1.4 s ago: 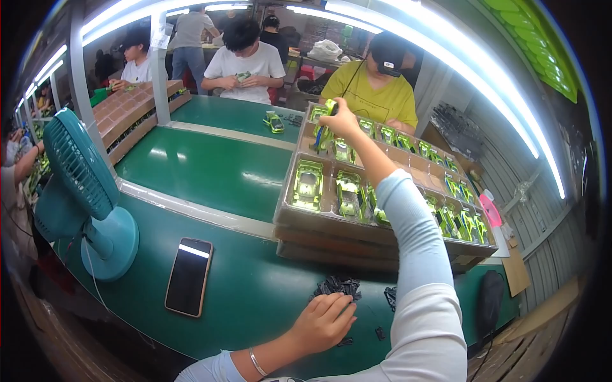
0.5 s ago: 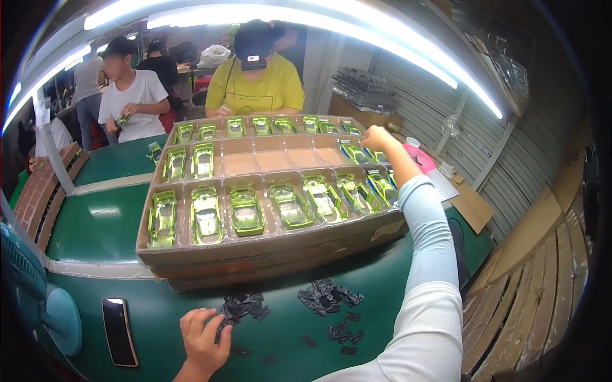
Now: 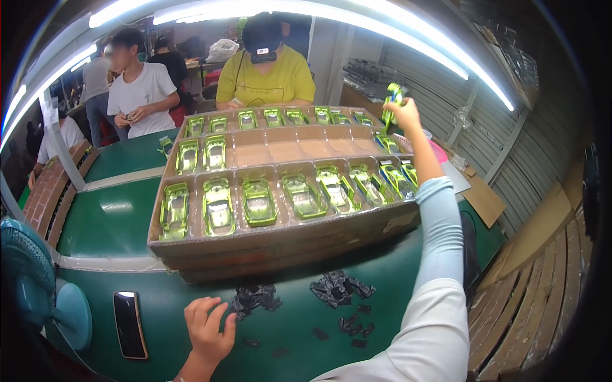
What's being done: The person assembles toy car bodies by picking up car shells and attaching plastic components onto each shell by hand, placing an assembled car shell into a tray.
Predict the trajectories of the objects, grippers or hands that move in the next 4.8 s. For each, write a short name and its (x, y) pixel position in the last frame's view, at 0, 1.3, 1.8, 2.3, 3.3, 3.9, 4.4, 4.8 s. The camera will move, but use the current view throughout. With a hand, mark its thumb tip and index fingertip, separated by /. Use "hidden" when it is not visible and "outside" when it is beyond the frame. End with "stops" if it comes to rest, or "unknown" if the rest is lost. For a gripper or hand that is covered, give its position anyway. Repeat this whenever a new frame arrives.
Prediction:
green toy car shell: (392, 105) (187, 298) (221, 300) (255, 311) (273, 324) (269, 329) (256, 320) (255, 316)
small black plastic part: hidden hidden (290, 279) (277, 295) hidden hidden hidden hidden
left hand: (230, 318)/(223, 308) (197, 300)/(195, 274) (239, 317)/(225, 290) (269, 336)/(252, 300) (266, 334)/(268, 317) (266, 334)/(272, 319) (260, 329)/(254, 309) (265, 336)/(243, 302)
right hand: (379, 107)/(394, 104) (260, 333)/(256, 331) (294, 285)/(292, 276) (286, 298)/(284, 294) (274, 324)/(270, 327) (267, 325)/(268, 325) (259, 327)/(257, 319) (266, 340)/(255, 332)

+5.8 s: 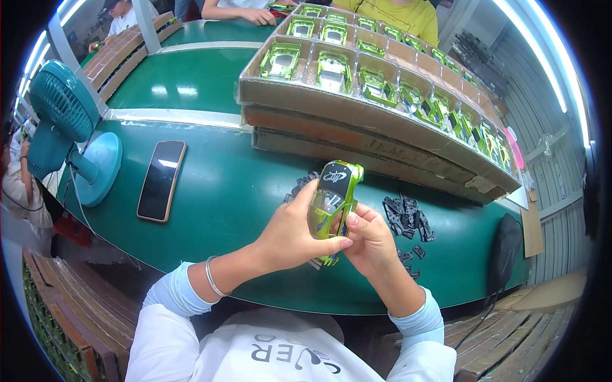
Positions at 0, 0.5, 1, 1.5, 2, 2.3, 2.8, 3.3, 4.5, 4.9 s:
green toy car shell: (333, 208) (332, 199) (328, 197) (322, 197) (315, 198) (315, 201) (322, 208) (312, 215) (298, 204) (311, 200)
small black plastic part: hidden hidden hidden hidden (340, 207) (339, 201) hidden hidden (326, 211) (327, 209)
left hand: (347, 242)/(330, 189) (332, 232)/(315, 173) (331, 226)/(313, 170) (330, 226)/(311, 172) (332, 225)/(310, 174) (333, 225)/(313, 178) (320, 216)/(332, 198) (311, 207)/(342, 209) (309, 200)/(338, 197) (322, 208)/(336, 205)
right hand: (351, 216)/(331, 206) (335, 217)/(328, 201) (333, 211)/(330, 217) (334, 208)/(341, 214) (331, 206)/(341, 217) (332, 207)/(346, 220) (333, 210)/(322, 216) (336, 214)/(327, 240) (321, 227)/(330, 234) (340, 207)/(333, 221)

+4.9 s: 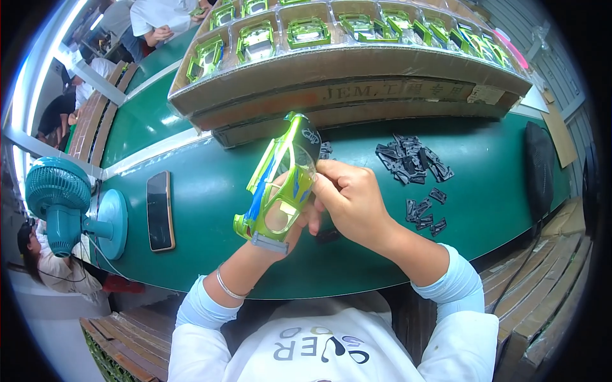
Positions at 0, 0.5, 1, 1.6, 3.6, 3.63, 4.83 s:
green toy car shell: (280, 183) (307, 188) (258, 171) (276, 177) (279, 190) (280, 192) (291, 202)
left hand: (292, 188)/(315, 178) (315, 190)/(322, 186) (283, 182)/(304, 194) (296, 185)/(319, 190) (268, 186)/(292, 156) (272, 190)/(297, 156) (288, 196)/(312, 166)
right hand: (312, 180)/(313, 197) (318, 174)/(311, 182) (311, 173)/(294, 172) (311, 181)/(304, 182) (307, 183)/(292, 191) (308, 185)/(292, 192) (317, 199)/(295, 202)

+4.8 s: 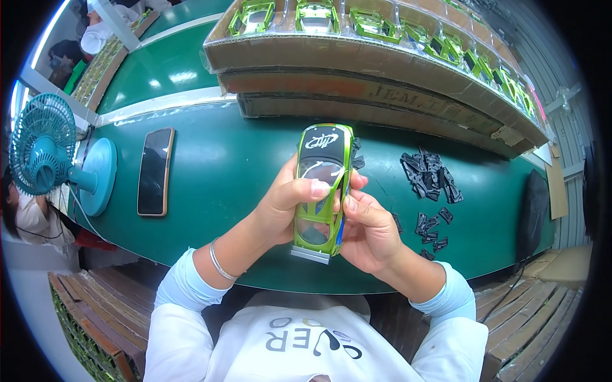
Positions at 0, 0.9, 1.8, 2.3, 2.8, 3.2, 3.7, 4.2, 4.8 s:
green toy car shell: (321, 191) (314, 178) (301, 175) (304, 183) (292, 170) (284, 169) (293, 170) (324, 170) (325, 171)
small black plastic part: hidden hidden hidden hidden hidden hidden (410, 191) (369, 151) (355, 158)
left hand: (327, 185)/(347, 159) (328, 183)/(328, 139) (297, 161)/(315, 132) (280, 143)/(325, 144) (272, 128)/(321, 147) (262, 126)/(313, 140) (269, 128)/(319, 146) (297, 140)/(330, 148) (305, 143)/(330, 147)
right hand: (351, 195)/(324, 192) (344, 182)/(335, 175) (354, 166)/(349, 176) (410, 160)/(410, 151) (399, 202)/(405, 194) (426, 232)/(436, 217) (406, 202)/(407, 195) (373, 158)/(363, 151) (389, 152)/(373, 146)

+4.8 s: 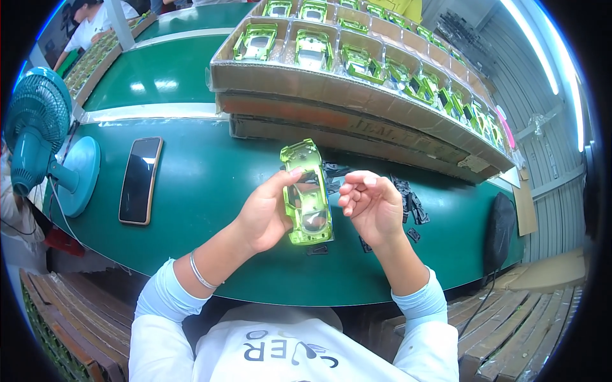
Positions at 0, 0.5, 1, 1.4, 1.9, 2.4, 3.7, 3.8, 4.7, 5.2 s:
green toy car shell: (306, 193) (282, 172) (284, 176) (311, 207) (320, 197) (324, 188) (327, 198) (328, 198) (323, 198) (328, 204)
small black plastic part: (332, 183) (323, 186) (343, 186) (342, 185) (342, 172) (373, 169) (331, 182) (332, 182) (331, 189) (333, 190)
left hand: (290, 166)/(311, 171) (258, 149)/(284, 148) (268, 155)/(286, 154) (307, 187)/(321, 178) (302, 188)/(319, 169) (314, 190)/(320, 163) (343, 233)/(327, 177) (343, 234)/(327, 177) (339, 233)/(325, 183) (342, 242)/(329, 183)
right hand: (365, 178)/(351, 172) (329, 195)/(341, 191) (346, 191)/(348, 183) (337, 193)/(339, 174) (346, 179)/(345, 171) (377, 173)/(379, 166) (334, 191)/(342, 185) (335, 190)/(341, 183) (331, 198)/(345, 194) (337, 198)/(340, 196)

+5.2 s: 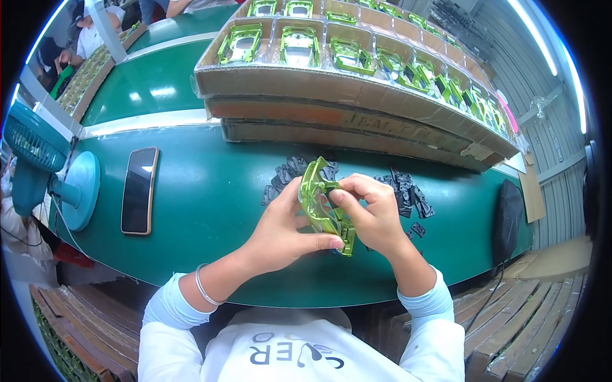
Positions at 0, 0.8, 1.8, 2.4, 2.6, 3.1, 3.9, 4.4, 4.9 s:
green toy car shell: (325, 203) (323, 200) (313, 196) (308, 196) (310, 194) (300, 202) (299, 205) (306, 146) (386, 9)
small black plastic part: (330, 188) (331, 189) hidden hidden hidden hidden (331, 178) (328, 137) hidden
left hand: (340, 242)/(325, 181) (335, 235)/(326, 184) (285, 175)/(324, 189) (287, 176)/(322, 189) (302, 181)/(318, 172) (303, 179)/(329, 172) (327, 192)/(311, 159) (306, 187)/(305, 142) (299, 192)/(294, 163)
right hand: (334, 196)/(337, 194) (332, 200)/(338, 197) (341, 187)/(329, 205) (342, 197)/(336, 215) (334, 201)/(320, 200) (351, 193)/(341, 209) (325, 205)/(332, 193) (321, 193)/(335, 128) (365, 19)/(385, 25)

